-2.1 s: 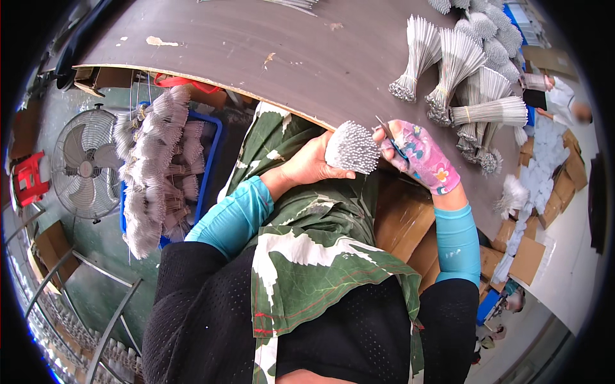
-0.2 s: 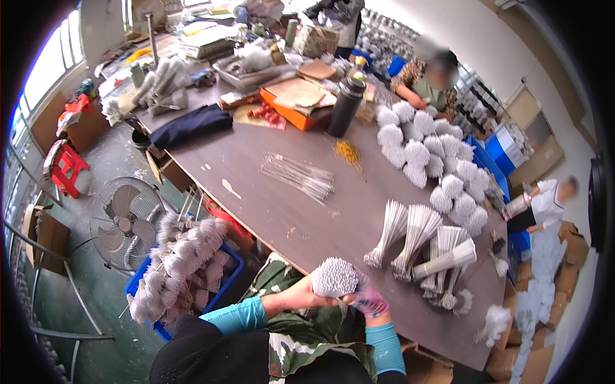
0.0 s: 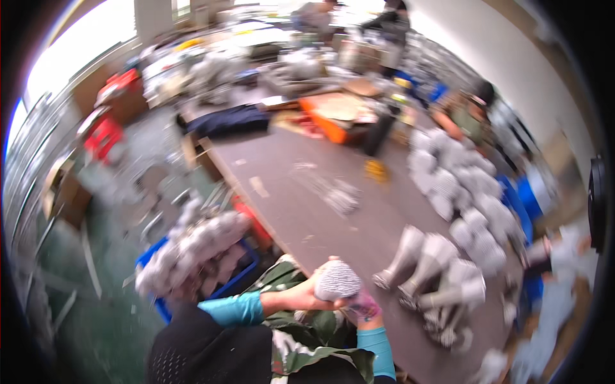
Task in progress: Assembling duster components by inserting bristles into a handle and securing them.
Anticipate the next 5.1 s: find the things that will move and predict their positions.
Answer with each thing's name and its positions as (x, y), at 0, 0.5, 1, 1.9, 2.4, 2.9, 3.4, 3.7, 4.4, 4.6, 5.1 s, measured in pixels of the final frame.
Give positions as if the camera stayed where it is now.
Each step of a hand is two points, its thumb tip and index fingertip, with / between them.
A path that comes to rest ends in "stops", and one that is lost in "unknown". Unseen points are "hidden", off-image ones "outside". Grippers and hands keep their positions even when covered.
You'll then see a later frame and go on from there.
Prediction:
bundle of thin white wire brushes: (336, 281) (335, 268) (339, 263) (339, 309) (332, 308) (334, 315) stops
left hand: (340, 306)/(351, 279) (311, 309)/(299, 264) (255, 355)/(259, 332) (323, 329)/(334, 297) (322, 328)/(340, 304) (330, 328)/(338, 312) (334, 326)/(341, 312) stops
right hand: (344, 303)/(341, 271) (349, 260)/(323, 258) (357, 253)/(335, 253) (321, 319)/(343, 305) (318, 319)/(346, 307) (333, 327)/(352, 309) (348, 318)/(349, 322) (348, 319)/(347, 318) (346, 317)/(347, 320) stops

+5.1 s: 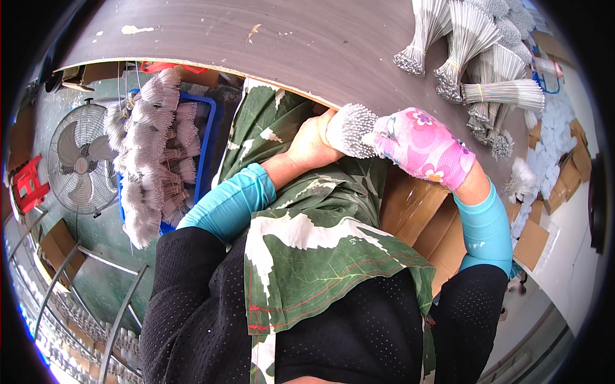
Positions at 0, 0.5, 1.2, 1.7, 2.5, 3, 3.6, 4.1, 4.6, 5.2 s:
right hand: (371, 141)/(377, 140) (373, 140)/(379, 142) (365, 137)/(374, 138) (363, 137)/(374, 138) (363, 135)/(373, 134) (366, 137)/(383, 148) (369, 139)/(384, 157) (368, 140)/(383, 158) (365, 143)/(384, 157) (374, 140)/(388, 162)

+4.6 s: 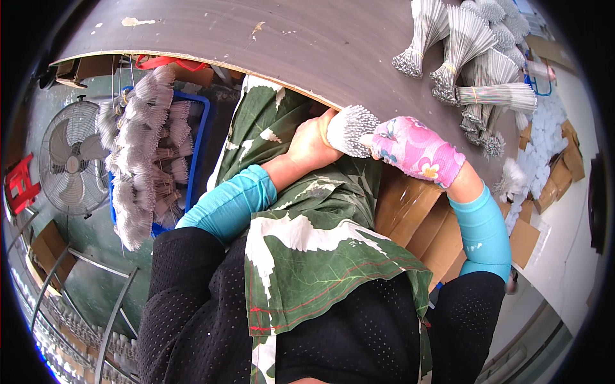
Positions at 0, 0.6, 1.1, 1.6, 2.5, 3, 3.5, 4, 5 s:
left hand: (350, 139)/(338, 119) (349, 144)/(344, 125) (347, 148)/(343, 130) (348, 147)/(344, 129) (358, 163)/(346, 110) (358, 161)/(345, 110) (359, 160)/(345, 111) (358, 159)/(346, 112) (348, 158)/(352, 127)
right hand: (364, 143)/(381, 157) (373, 140)/(385, 161) (369, 140)/(381, 161) (365, 142)/(377, 146) (361, 146)/(377, 140) (369, 142)/(383, 141) (366, 146)/(377, 148) (368, 147)/(376, 153) (380, 130)/(392, 152)

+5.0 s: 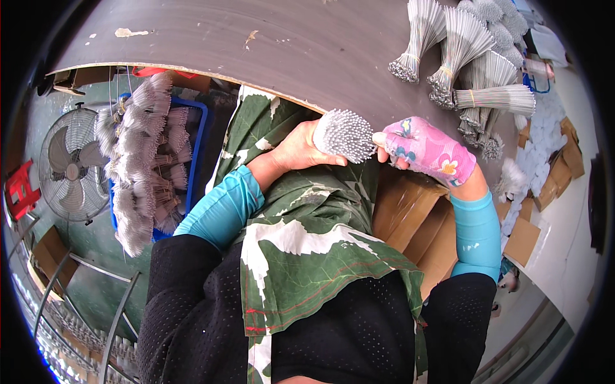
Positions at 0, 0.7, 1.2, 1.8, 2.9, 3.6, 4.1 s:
small metal snips: (375, 143) (366, 153) (359, 158) hidden hidden hidden hidden
left hand: (344, 166)/(348, 134) (344, 165)/(343, 132) (348, 163)/(344, 124) (350, 162)/(348, 120) (345, 162)/(341, 115) stops
right hand: (375, 139)/(387, 160) (367, 149)/(380, 168) (362, 156)/(370, 168) (358, 149)/(370, 149) (359, 146)/(375, 144) (361, 146)/(380, 150) (360, 143)/(381, 139)

